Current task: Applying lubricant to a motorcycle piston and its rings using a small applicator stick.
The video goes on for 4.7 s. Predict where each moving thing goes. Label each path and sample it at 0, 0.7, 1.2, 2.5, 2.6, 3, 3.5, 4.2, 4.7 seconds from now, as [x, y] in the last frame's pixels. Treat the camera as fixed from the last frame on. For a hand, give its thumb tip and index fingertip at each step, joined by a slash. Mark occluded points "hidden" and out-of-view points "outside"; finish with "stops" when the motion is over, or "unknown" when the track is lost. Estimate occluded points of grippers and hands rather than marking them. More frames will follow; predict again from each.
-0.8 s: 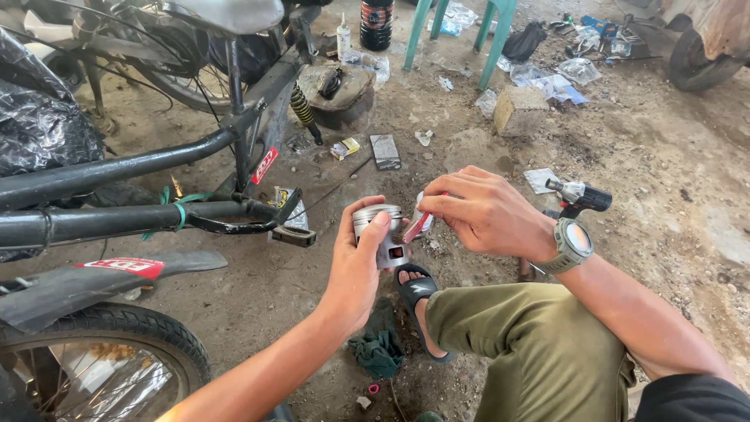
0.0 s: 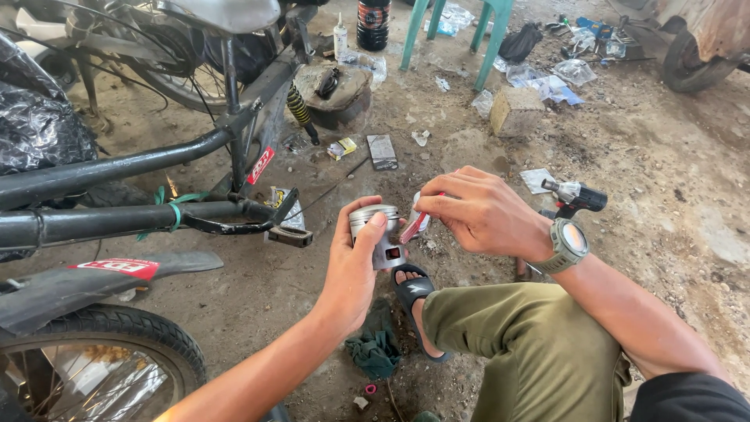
left hand: [378, 216]/[379, 200] [378, 217]/[379, 199] [378, 217]/[379, 199] [380, 224]/[380, 203] [380, 223]/[378, 203] [387, 225]/[383, 204] [390, 224]/[386, 205] [387, 222]/[382, 201] [375, 217]/[383, 204]
right hand: [433, 208]/[416, 210] [434, 208]/[417, 211] [436, 207]/[417, 211] [448, 205]/[423, 211] [448, 204]/[423, 211] [453, 204]/[422, 212] [450, 204]/[422, 212] [445, 207]/[422, 212] [441, 206]/[421, 208]

